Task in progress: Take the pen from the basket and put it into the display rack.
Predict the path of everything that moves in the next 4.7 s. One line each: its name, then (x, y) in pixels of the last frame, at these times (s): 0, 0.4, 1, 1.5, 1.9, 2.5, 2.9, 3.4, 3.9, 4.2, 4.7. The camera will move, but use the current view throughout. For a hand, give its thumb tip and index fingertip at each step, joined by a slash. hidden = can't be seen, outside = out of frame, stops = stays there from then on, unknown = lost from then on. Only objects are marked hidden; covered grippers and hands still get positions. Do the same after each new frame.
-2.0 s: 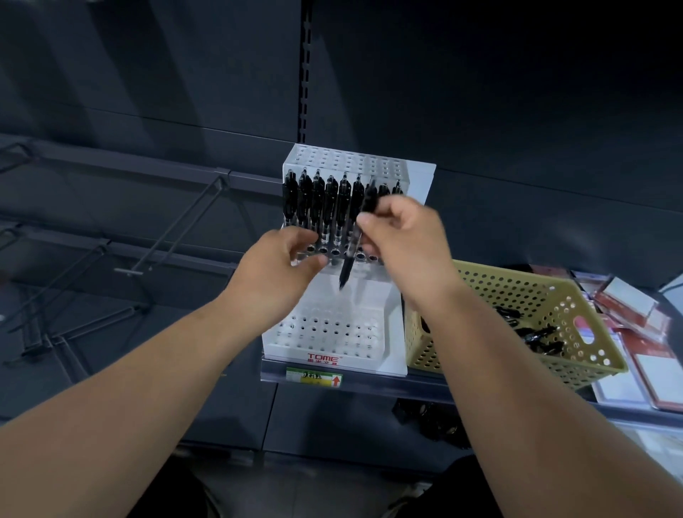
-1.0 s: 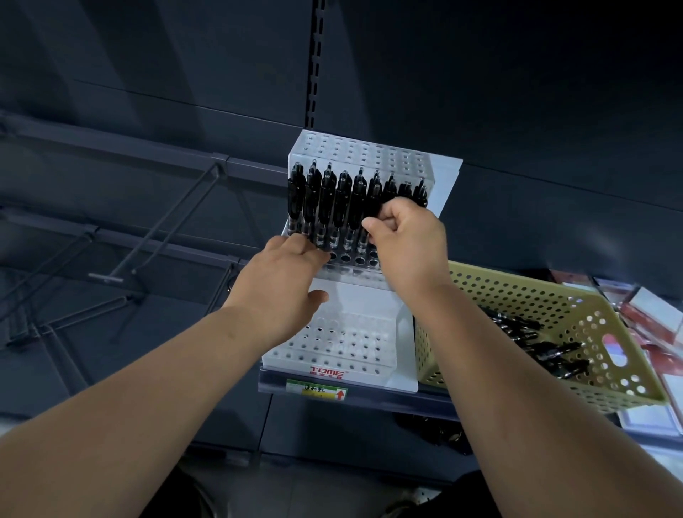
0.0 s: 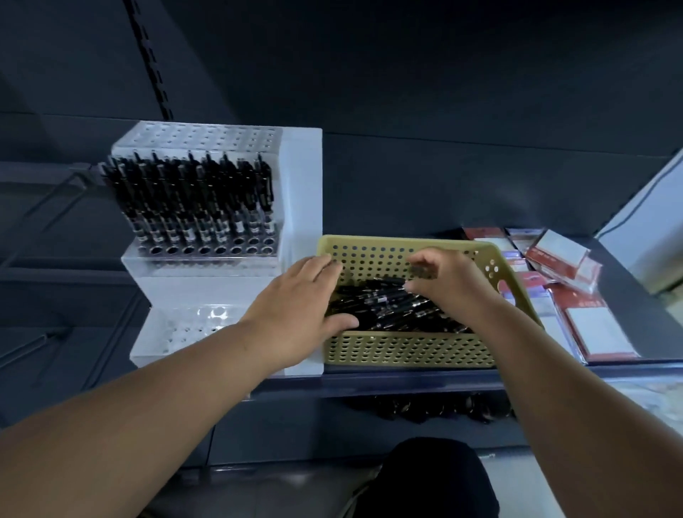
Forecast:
bunch of black pens: hidden (365, 302) (370, 304) (391, 264) (447, 218) (313, 280) (223, 304) (177, 283) (147, 269) (120, 258) (131, 244)
black retractable pen: hidden hidden hidden hidden hidden hidden hidden (239, 308) (199, 292) (248, 191) (230, 207)
left hand: (360, 312)/(341, 250) (366, 319)/(346, 259) (369, 319)/(351, 269) (368, 320)/(344, 256) (368, 312)/(346, 250) (301, 334)/(289, 314) (228, 347)/(225, 362) (197, 329)/(197, 331) (169, 295)/(169, 305) (151, 284)/(141, 298) (153, 270)/(156, 274)
right hand: (403, 284)/(405, 257) (380, 321)/(364, 282) (379, 329)/(371, 303) (383, 277)/(383, 262) (428, 215)/(433, 210) (276, 267)/(257, 291) (182, 303)/(156, 350) (178, 275)/(186, 297) (231, 250)/(211, 247) (267, 164)/(259, 165) (230, 195)/(230, 202)

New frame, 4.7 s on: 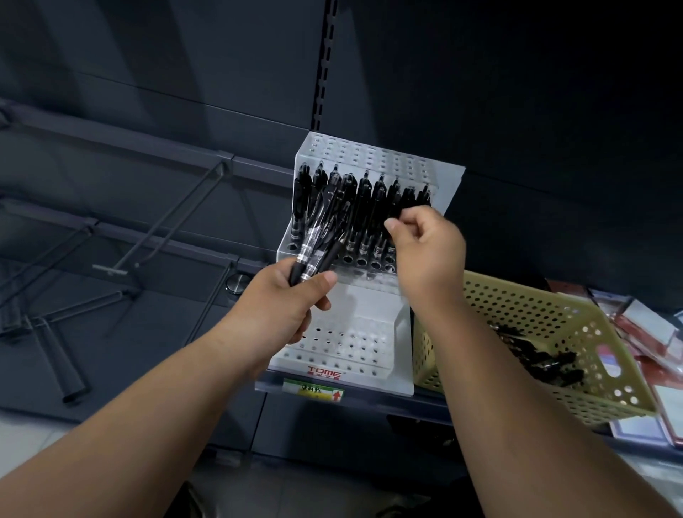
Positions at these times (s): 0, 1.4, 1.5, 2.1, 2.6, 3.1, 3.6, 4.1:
bunch of black pens: (316, 246) (325, 266) (325, 265) (318, 250) (320, 260) (327, 261) (332, 270) (324, 260)
black retractable pen: hidden (383, 255) (384, 254) (421, 218) (404, 228) (403, 232) hidden hidden
black retractable pen: hidden hidden hidden hidden hidden hidden (374, 293) (394, 283)
left hand: (331, 272)/(329, 276) (348, 303)/(344, 294) (348, 301)/(344, 293) (319, 254)/(321, 278) (318, 258)/(326, 271) (324, 258)/(335, 275) (337, 273)/(345, 298) (341, 281)/(337, 293)
right hand: (393, 216)/(393, 223) (404, 242)/(394, 237) (406, 240)/(397, 237) (443, 194)/(439, 189) (413, 216)/(412, 210) (416, 222)/(418, 222) (396, 270)/(401, 278) (426, 283)/(435, 277)

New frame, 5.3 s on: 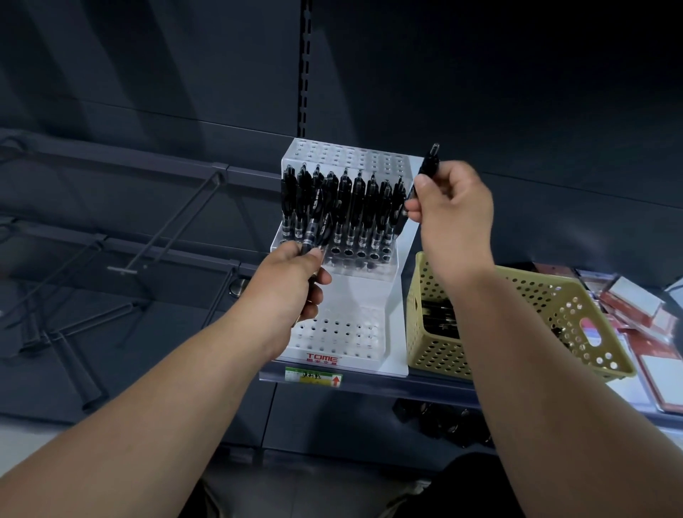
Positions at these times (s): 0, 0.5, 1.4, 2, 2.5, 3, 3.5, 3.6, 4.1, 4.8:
bunch of black pens: (315, 237) (317, 232) (325, 231) (295, 224) hidden hidden hidden hidden hidden hidden
black retractable pen: (414, 192) (400, 217) hidden hidden hidden hidden hidden hidden hidden hidden
black retractable pen: hidden hidden hidden (321, 237) (305, 200) (283, 192) (286, 210) (285, 211) hidden hidden
black retractable pen: hidden hidden hidden hidden (247, 210) (243, 212) (242, 217) (245, 216) (259, 220) (321, 207)
left hand: (318, 251)/(320, 252) (322, 249)/(327, 258) (318, 251)/(332, 255) (299, 247)/(312, 251) (248, 240)/(260, 236) (246, 239)/(255, 236) (243, 240)/(254, 240) (236, 235)/(253, 241) (246, 242)/(260, 243) (273, 245)/(269, 228)
right hand: (425, 177)/(419, 175) (403, 206)/(398, 209) (382, 230)/(379, 206) (331, 218)/(320, 204) (321, 172)/(318, 166) (294, 164)/(287, 164) (288, 190)/(289, 189) (286, 194)/(288, 199) (298, 199)/(292, 203) (343, 172)/(327, 178)

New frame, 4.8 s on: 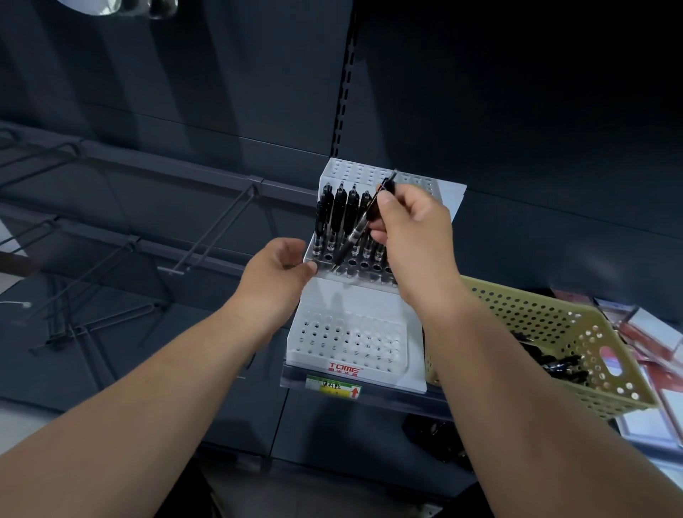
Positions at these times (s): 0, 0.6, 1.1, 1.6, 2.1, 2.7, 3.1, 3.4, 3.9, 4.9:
black retractable pen: (363, 223) (338, 222) (335, 230) (345, 232) hidden hidden hidden hidden hidden hidden
bunch of black pens: hidden hidden hidden hidden hidden hidden (473, 339) (475, 341) (476, 344) (598, 266)
left hand: (311, 256)/(308, 240) (320, 266)/(307, 250) (306, 264)/(308, 253) (322, 272)/(309, 242) (441, 301)/(430, 257) (501, 341)/(476, 291) (501, 342)/(471, 295) (501, 341)/(471, 297) (499, 341)/(471, 297) (512, 329)/(485, 286)
right hand: (385, 193)/(371, 197) (342, 206)/(339, 205) (337, 215)/(341, 226) (359, 241)/(359, 232) (466, 289)/(463, 275) (498, 344)/(496, 306) (482, 365)/(477, 320) (484, 366)/(477, 333) (485, 365)/(480, 341) (577, 260)/(570, 259)

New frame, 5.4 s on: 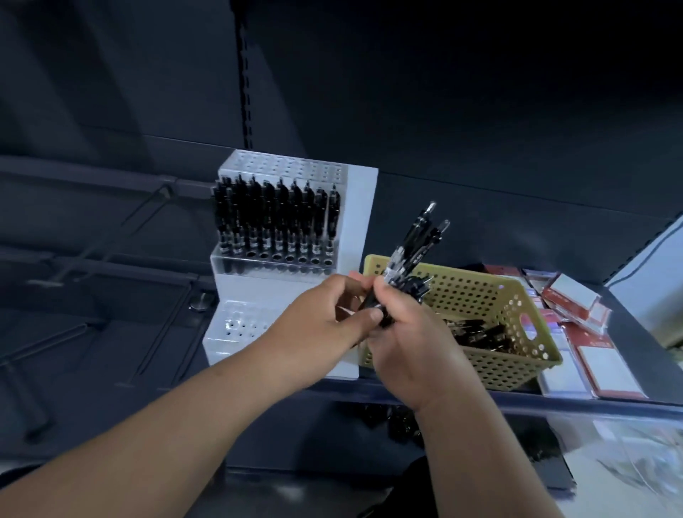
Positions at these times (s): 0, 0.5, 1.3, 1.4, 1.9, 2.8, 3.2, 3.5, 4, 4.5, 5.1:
bunch of black pens: (398, 267) (320, 275) (222, 248) (202, 239) (186, 233) (189, 236) (187, 239) (190, 242) (222, 237) (199, 231) (194, 240)
black retractable pen: hidden hidden (279, 283) (281, 255) (252, 201) (255, 217) (248, 225) hidden hidden hidden hidden
black retractable pen: hidden hidden hidden hidden hidden hidden hidden hidden (248, 260) (273, 197) (263, 218)
left hand: (381, 306)/(378, 289) (312, 316)/(317, 321) (229, 286)/(232, 290) (217, 279)/(217, 283) (185, 261)/(195, 278) (188, 271)/(201, 278) (187, 270)/(198, 278) (199, 268)/(211, 273) (226, 266)/(231, 268) (206, 263)/(198, 277) (201, 269)/(192, 286)
right hand: (371, 282)/(347, 281) (319, 276)/(287, 296) (306, 253)/(291, 252) (310, 231)/(294, 226) (271, 177)/(255, 175) (254, 203)/(260, 211) (247, 212)/(258, 230) (232, 229)/(222, 246) (255, 244)/(244, 248) (286, 172)/(272, 163) (265, 200)/(266, 186)

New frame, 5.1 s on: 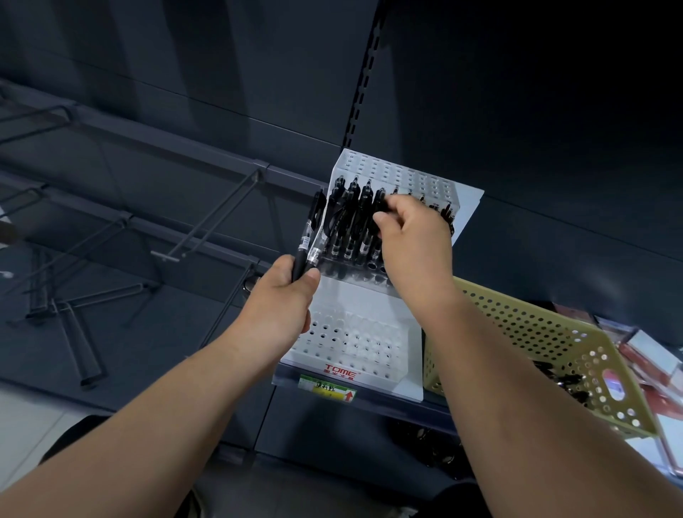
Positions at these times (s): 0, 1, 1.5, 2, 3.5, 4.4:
bunch of black pens: (313, 240) (330, 249) hidden hidden hidden hidden
black retractable pen: hidden hidden (384, 265) (407, 240) hidden hidden
black retractable pen: hidden hidden (369, 258) (335, 243) (353, 252) (443, 230)
left hand: (312, 270)/(306, 286) (314, 278)/(327, 286) (350, 290)/(366, 282) (323, 276)/(340, 274) (335, 288)/(348, 292) (358, 270)/(356, 255)
right hand: (383, 210)/(382, 194) (384, 221)/(380, 244) (400, 246)/(398, 251) (438, 213)/(436, 210) (408, 240)/(394, 237) (469, 203)/(462, 197)

